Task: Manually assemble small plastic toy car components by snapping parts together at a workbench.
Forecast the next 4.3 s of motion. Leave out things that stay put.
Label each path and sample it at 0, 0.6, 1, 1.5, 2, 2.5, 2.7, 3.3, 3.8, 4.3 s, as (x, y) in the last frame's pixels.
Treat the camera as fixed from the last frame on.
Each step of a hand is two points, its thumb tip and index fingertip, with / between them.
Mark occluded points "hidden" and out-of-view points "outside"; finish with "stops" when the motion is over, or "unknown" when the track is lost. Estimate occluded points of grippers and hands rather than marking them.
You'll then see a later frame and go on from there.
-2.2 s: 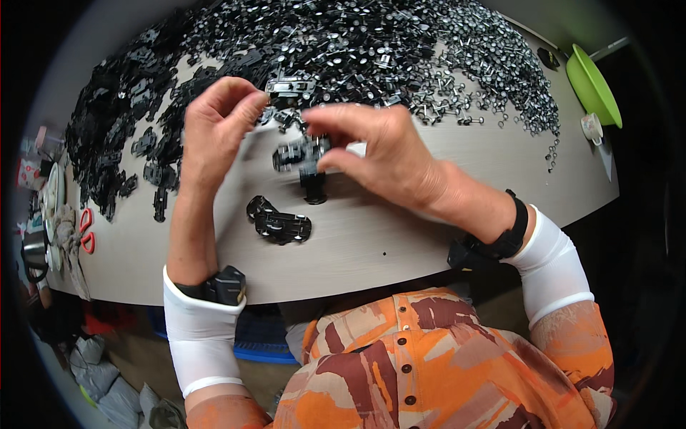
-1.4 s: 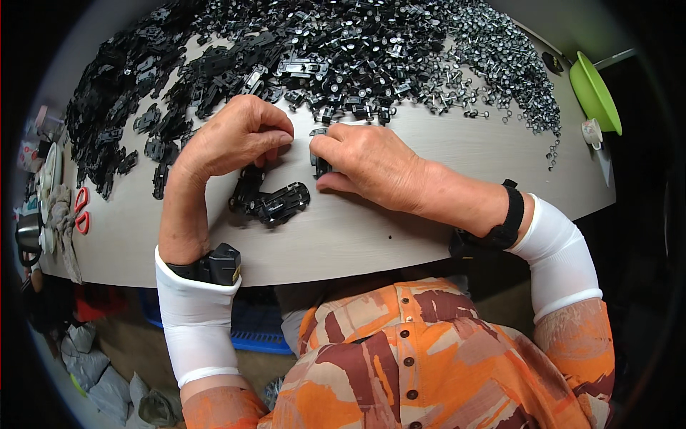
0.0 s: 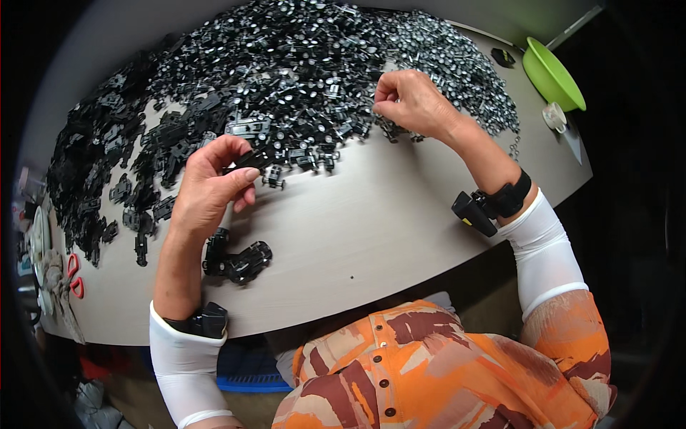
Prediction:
black toy car chassis: (247, 163) (250, 155) (256, 162) (263, 154) (249, 156) (251, 164) (235, 144) (222, 148) (216, 145) (232, 150)
small wheeled motor unit: (274, 177) (274, 177) (274, 177) (274, 177) (274, 177) (274, 177) (273, 177) (269, 176) (274, 144) (230, 141)
metal axle with wheels: (376, 107) (275, 145) (274, 155) hidden hidden hidden hidden hidden hidden hidden
left hand: (257, 172)/(252, 155) (246, 161)/(255, 148) (252, 159)/(261, 159) (252, 155)/(266, 149) (241, 156)/(244, 139) (260, 171)/(258, 149) (240, 158)/(239, 127) (225, 151)/(226, 128) (222, 154)/(226, 117) (244, 162)/(232, 116)
right hand: (378, 108)/(384, 107) (285, 157)/(269, 129) (283, 167)/(274, 142) (274, 162)/(268, 125) (419, 214)/(418, 198) (270, 166)/(268, 155) (254, 146)/(256, 150) (288, 177)/(293, 173) (285, 139)/(276, 133) (249, 140)/(250, 142)

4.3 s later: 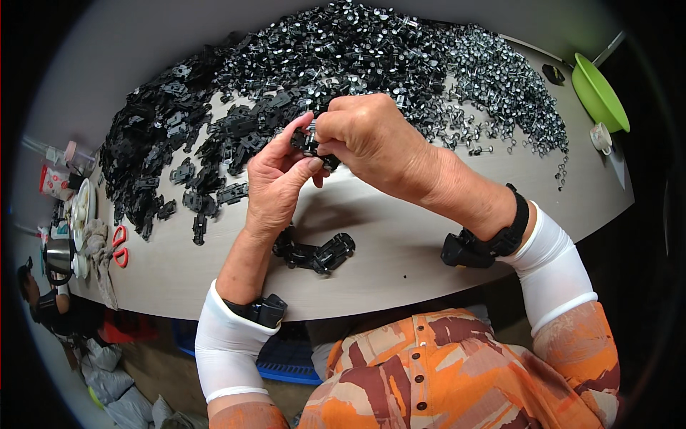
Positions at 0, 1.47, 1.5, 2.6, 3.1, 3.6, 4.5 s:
black toy car chassis: (314, 148) (308, 243) stops
black toy car chassis: hidden hidden hidden hidden (303, 154) (315, 144) (296, 166)
left hand: (320, 160)/(310, 116) (275, 182)/(282, 161) (285, 197)/(293, 172) (261, 157)/(266, 148) (294, 155)/(297, 157) (254, 126)/(294, 145) (296, 166)/(302, 153)
right hand: (328, 141)/(330, 142) (330, 206)/(322, 204) (330, 195)/(321, 193) (315, 138)/(319, 145) (335, 135)/(327, 144) (333, 138)/(334, 144) (471, 131)/(469, 127)

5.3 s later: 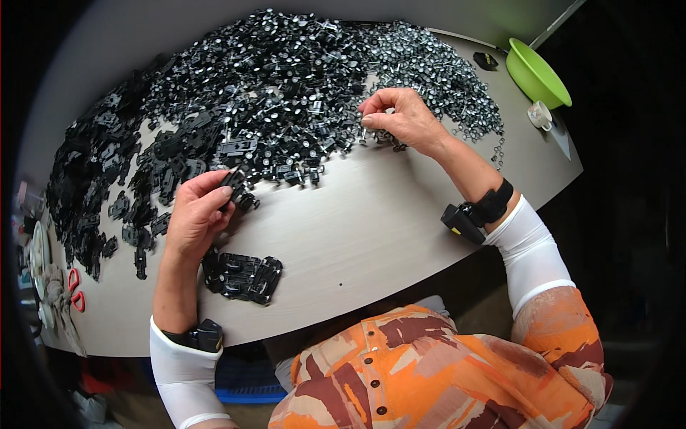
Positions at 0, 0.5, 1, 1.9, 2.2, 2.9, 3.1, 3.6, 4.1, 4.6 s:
black toy car chassis: (230, 186) (245, 181) (249, 186) (184, 161) (186, 157) (195, 157) (200, 159) (195, 156) (219, 166) (219, 169)
small wheeled motor unit: (247, 202) (247, 202) (246, 204) (246, 207) (270, 203) (283, 188) (278, 192) (282, 217) (219, 161) (217, 166)
metal axle with wheels: (362, 116) (258, 175) (257, 179) (201, 165) hidden hidden hidden hidden hidden hidden
left hand: (230, 187)/(235, 175) (240, 187)/(245, 178) (242, 189)/(251, 181) (179, 164)/(182, 148) (185, 163)/(186, 143) (195, 164)/(198, 145) (199, 165)/(204, 146) (196, 164)/(200, 140) (227, 177)/(214, 135) (228, 176)/(219, 138)
right hand: (365, 124)/(369, 122) (270, 181)/(252, 159) (271, 186)/(256, 165) (259, 206)/(249, 201) (281, 182)/(273, 185) (293, 201)/(300, 187) (282, 199)/(289, 187) (298, 203)/(288, 197) (238, 162)/(242, 158) (230, 169)/(237, 164)

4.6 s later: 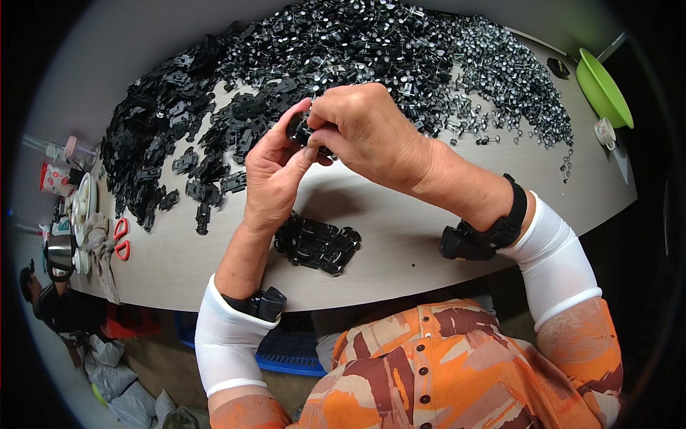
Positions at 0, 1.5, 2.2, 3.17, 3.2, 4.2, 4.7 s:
small wheeled motor unit: hidden hidden hidden (413, 156) (408, 156) (425, 165) (423, 167)
bunch of black chassis plates: hidden hidden (142, 126) (142, 126) (142, 126) (141, 156) (187, 186)
left hand: (316, 141)/(308, 103) (213, 306)/(221, 300) (360, 167)/(358, 157) (258, 121)/(246, 111) (261, 123)/(248, 111) (163, 149)/(147, 144) (181, 135)/(154, 129)
right hand: (320, 134)/(328, 130) (259, 320)/(232, 305) (428, 139)/(421, 132) (414, 158)/(415, 150) (417, 157)/(416, 147) (429, 171)/(425, 158) (426, 174)/(423, 157)

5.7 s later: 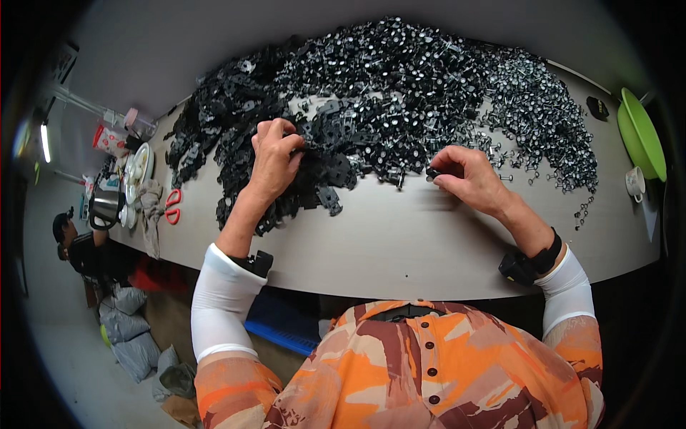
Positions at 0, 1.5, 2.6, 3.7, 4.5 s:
black toy car chassis: hidden (391, 138) (391, 130) (406, 146) (381, 145)
small wheeled motor unit: (433, 173) (400, 172) (408, 146) hidden hidden
left hand: (295, 154)/(300, 141) (384, 134)/(397, 128) (382, 133)/(383, 111) (400, 143)/(409, 139) (388, 136)/(380, 129)
right hand: (439, 179)/(436, 170) (411, 168)/(408, 163) (413, 146)/(408, 140) (408, 144)/(411, 128) (468, 173)/(472, 172)

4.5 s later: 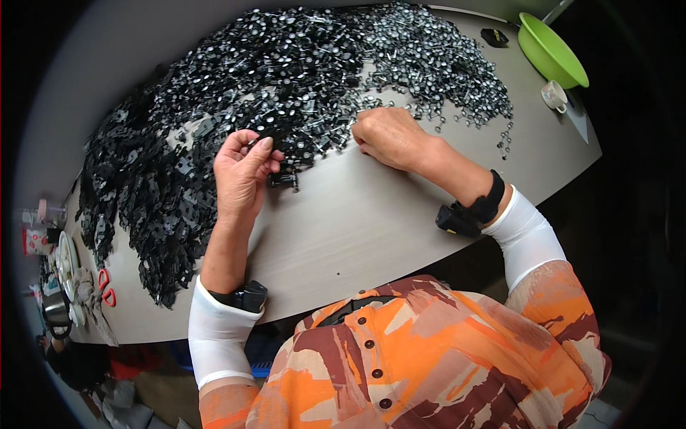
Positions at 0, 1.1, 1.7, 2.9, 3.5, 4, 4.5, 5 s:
black toy car chassis: (260, 152) (285, 149) (286, 242) stops
black toy car chassis: hidden hidden hidden (230, 185) (247, 162) (275, 162) (291, 170) (295, 165)
metal axle with wheels: (355, 135) (290, 149) hidden hidden hidden hidden hidden hidden
metal axle with wheels: hidden hidden hidden hidden hidden hidden (345, 148) (304, 159)
left hand: (267, 138)/(258, 134) (273, 148)/(269, 148) (243, 185)/(243, 180) (222, 194)/(217, 184) (237, 162)/(232, 162) (263, 169)/(273, 163) (287, 175)/(286, 173) (285, 171)/(288, 167)
right hand: (368, 144)/(371, 141) (297, 151)/(292, 127) (301, 183)/(300, 176) (310, 180)/(301, 179) (259, 133)/(256, 145) (295, 150)/(279, 146) (356, 147)/(351, 145) (314, 162)/(302, 146)

